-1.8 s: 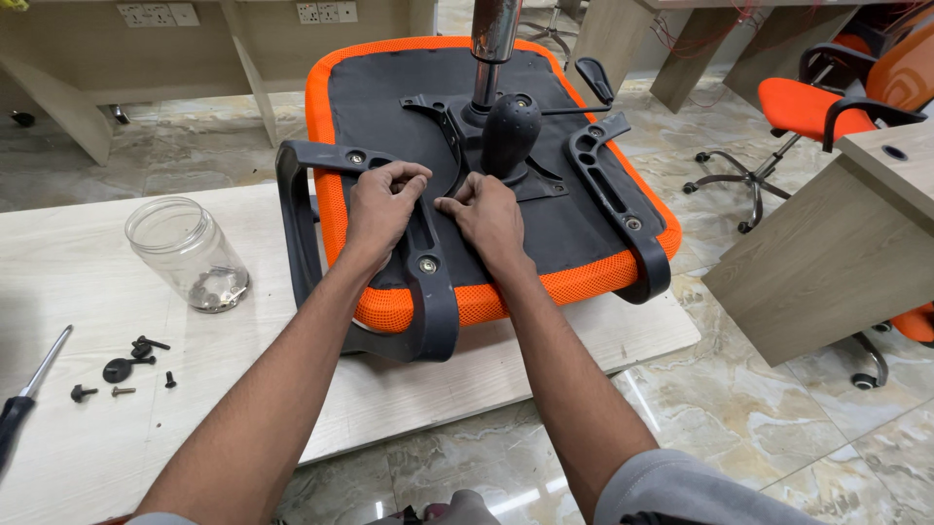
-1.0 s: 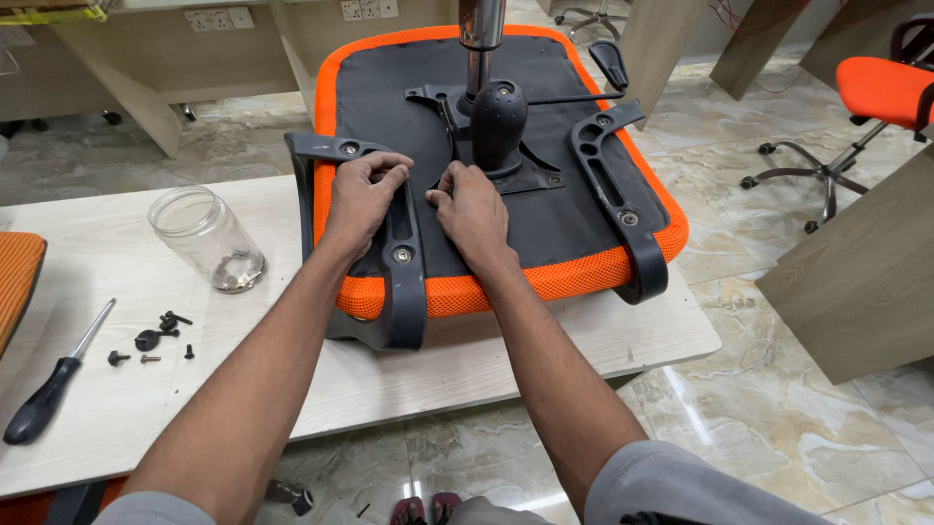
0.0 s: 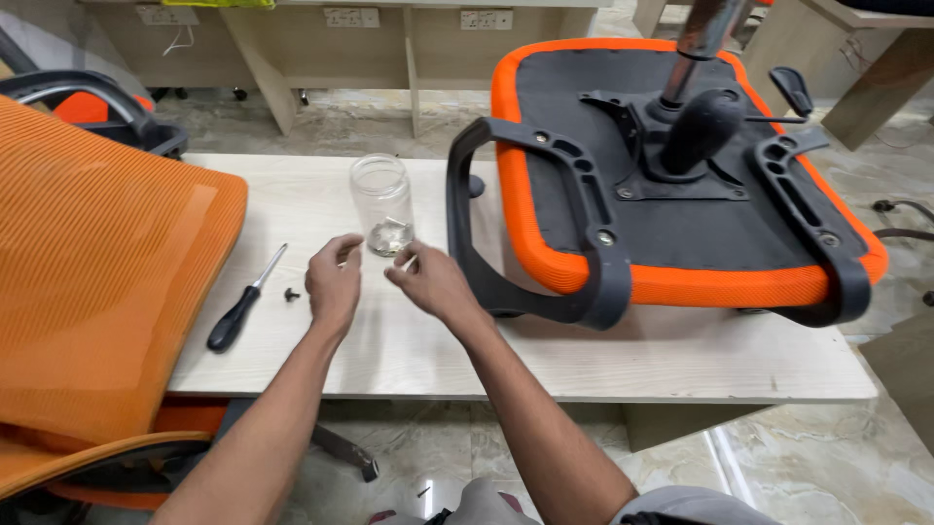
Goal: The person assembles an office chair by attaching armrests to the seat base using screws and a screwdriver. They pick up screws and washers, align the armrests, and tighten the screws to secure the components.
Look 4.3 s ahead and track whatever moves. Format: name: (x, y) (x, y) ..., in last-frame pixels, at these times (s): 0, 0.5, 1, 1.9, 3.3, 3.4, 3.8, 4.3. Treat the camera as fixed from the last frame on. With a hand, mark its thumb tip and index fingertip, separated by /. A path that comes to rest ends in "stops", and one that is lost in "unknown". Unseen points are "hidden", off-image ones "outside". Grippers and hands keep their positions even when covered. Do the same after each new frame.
black-handled screwdriver: (251, 295) (252, 299) (290, 247) (654, 196) (686, 70) (688, 70) (682, 74) (671, 73)
left hand: (355, 252)/(357, 240) (255, 340)/(228, 321) (285, 288)/(264, 266) (597, 229)/(591, 217) (612, 155)/(634, 147) (610, 158)/(634, 149) (629, 167)/(639, 152) (641, 160)/(638, 156)
right hand: (386, 274)/(402, 268) (287, 342)/(307, 339) (323, 306)/(302, 256) (696, 173)/(659, 153) (695, 61)/(666, 52) (696, 61)/(667, 52) (691, 65)/(664, 58) (678, 68)/(652, 62)

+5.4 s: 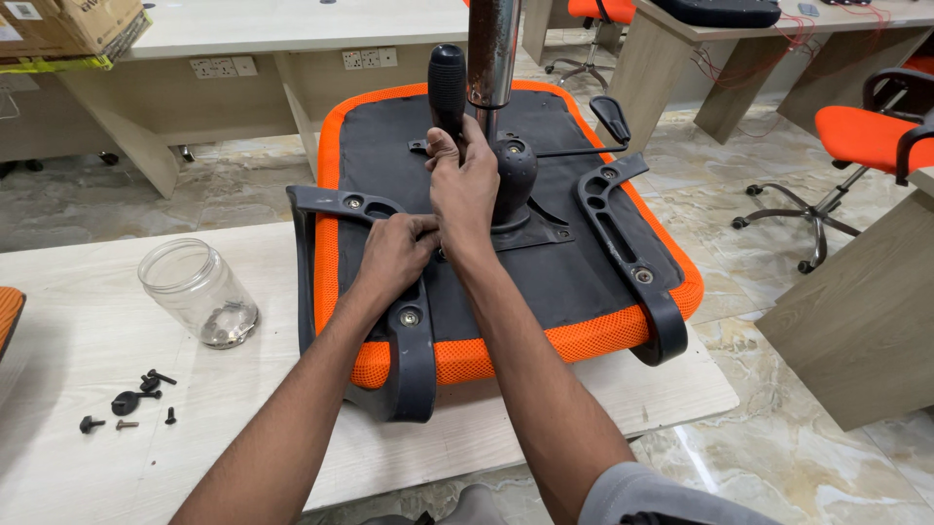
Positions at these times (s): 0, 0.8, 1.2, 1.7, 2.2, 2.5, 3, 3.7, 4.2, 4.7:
black-handled screwdriver: (448, 131) (439, 139) (443, 144) (443, 147) (444, 139) (445, 151) (439, 130) (434, 123) (436, 132) (452, 154)
right hand: (434, 131)/(434, 131) (430, 136)/(413, 127) (431, 135)/(417, 126) (427, 141)/(421, 137) (405, 107)/(418, 140) (399, 98)/(415, 121) (396, 82)/(413, 105) (395, 77)/(409, 100) (395, 100)/(414, 121) (424, 86)/(440, 108)

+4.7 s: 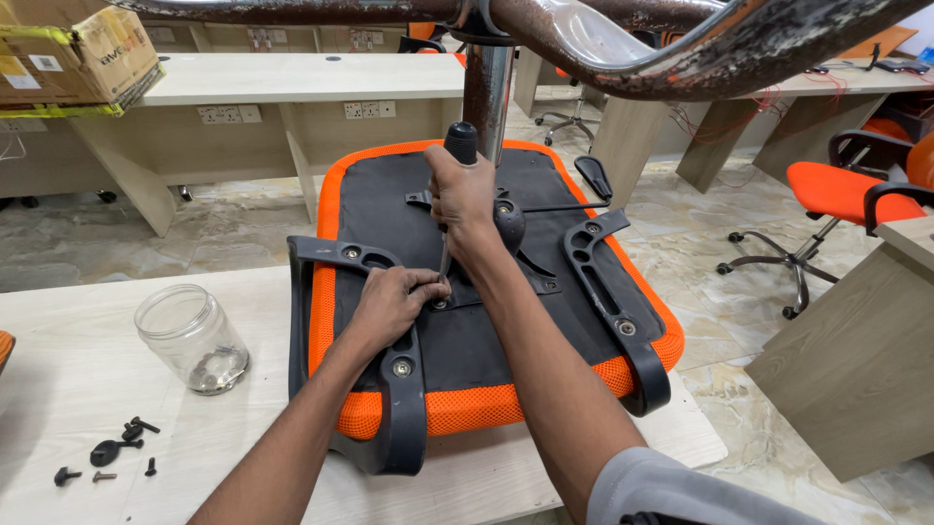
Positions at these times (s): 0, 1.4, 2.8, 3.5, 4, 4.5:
black-handled screwdriver: (452, 211) (253, 246) (248, 462) (239, 446) stops
dark wide-head screw: (67, 475) (67, 475) (71, 505) (148, 485) (274, 431) (610, 351)
metal wide-head screw: (439, 303) (463, 306) stops
left hand: (443, 286)/(446, 283) (287, 311)/(288, 307) (80, 511)/(73, 494) (180, 476)/(159, 492) (293, 424)/(276, 421) (542, 372)/(541, 356)
right hand: (428, 152)/(442, 171) (176, 228)/(220, 231) (284, 467)/(298, 465) (226, 478)/(236, 453) (264, 432)/(274, 403) (585, 338)/(590, 335)

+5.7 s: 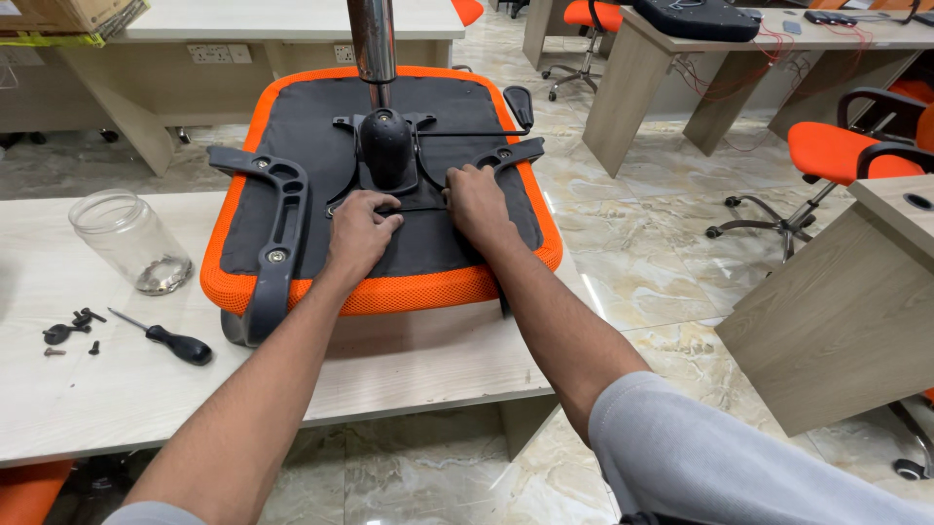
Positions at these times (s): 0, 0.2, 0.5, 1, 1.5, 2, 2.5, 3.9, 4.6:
left hand: (400, 219)/(395, 203) (403, 216)/(397, 205) (402, 212)/(397, 205) (412, 200)/(420, 194) (413, 198)/(419, 194) (411, 195)/(418, 190) (409, 192)/(415, 186) (403, 188)/(410, 186) (402, 186)/(408, 183)
right hand: (447, 193)/(452, 188) (449, 189)/(457, 189) (448, 189)/(455, 188) (442, 186)/(445, 171) (441, 198)/(443, 185) (432, 186)/(440, 183) (431, 191)/(446, 185) (425, 189)/(448, 181) (425, 199)/(448, 180)

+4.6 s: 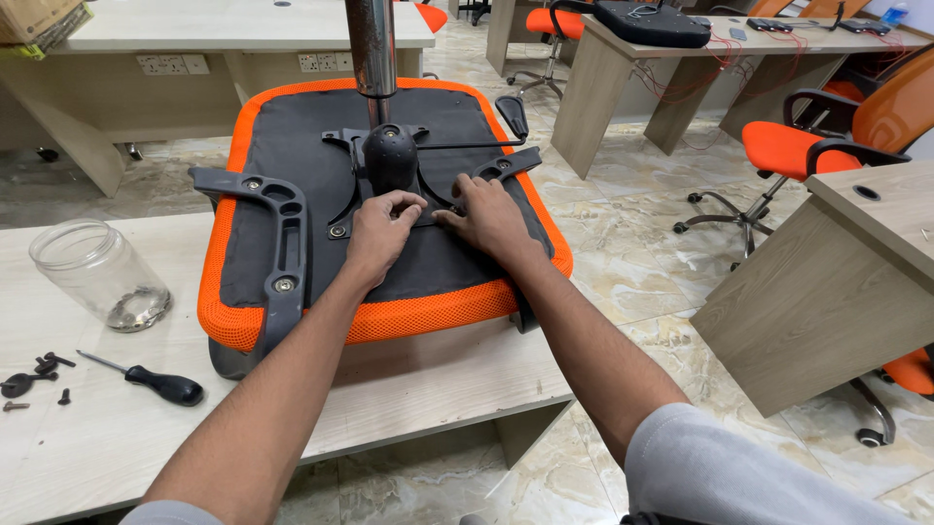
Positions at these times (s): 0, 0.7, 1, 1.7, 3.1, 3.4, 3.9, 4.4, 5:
right hand: (440, 218)/(463, 196) (444, 212)/(458, 207) (438, 217)/(450, 199) (437, 220)/(463, 210) (436, 219)/(458, 199) (439, 217)/(463, 207) (439, 216)/(443, 209) (463, 205)/(459, 195) (435, 218)/(454, 200)

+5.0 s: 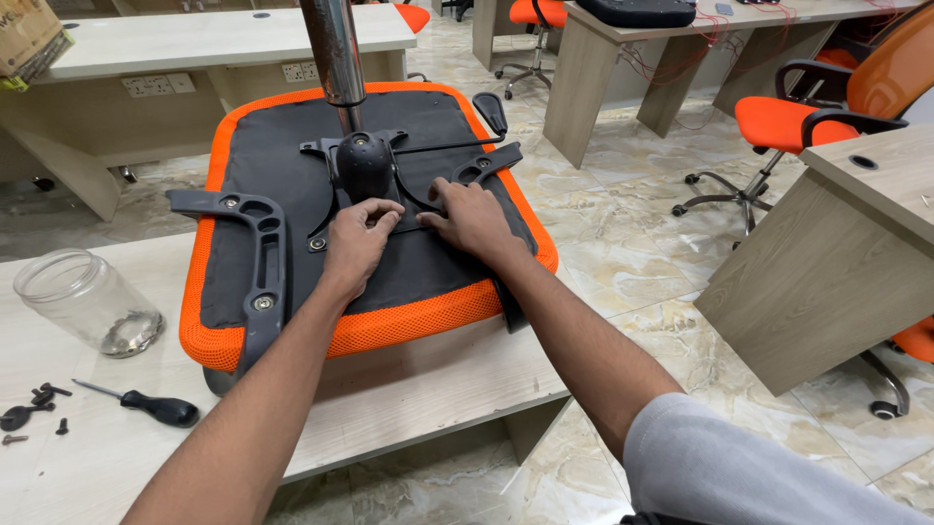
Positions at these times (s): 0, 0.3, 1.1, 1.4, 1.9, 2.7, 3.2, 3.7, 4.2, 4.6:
orange and black chair seat assembly: (366, 206) (366, 206) (366, 206) (362, 202) (351, 215) (347, 216) (347, 214) (351, 205) stops
dark wide-head screw: (439, 218) (439, 218) (439, 218) (439, 218) (439, 218) (439, 218) (439, 218) (439, 218) (424, 221) (413, 223)
left hand: (397, 213)/(402, 209) (397, 214)/(402, 210) (398, 213)/(402, 208) (405, 196)/(412, 186) (474, 192)/(443, 158) (467, 189)/(464, 158) (470, 185)/(468, 158) (366, 206)/(372, 202) (358, 213)/(368, 213) (355, 209)/(368, 212)
right hand: (421, 219)/(439, 200) (423, 221)/(450, 212) (432, 198)/(450, 196) (534, 215)/(536, 219) (521, 212)/(494, 215) (525, 211)/(501, 213) (523, 212)/(503, 213) (429, 197)/(421, 192) (410, 219)/(419, 212) (412, 223)/(413, 214)

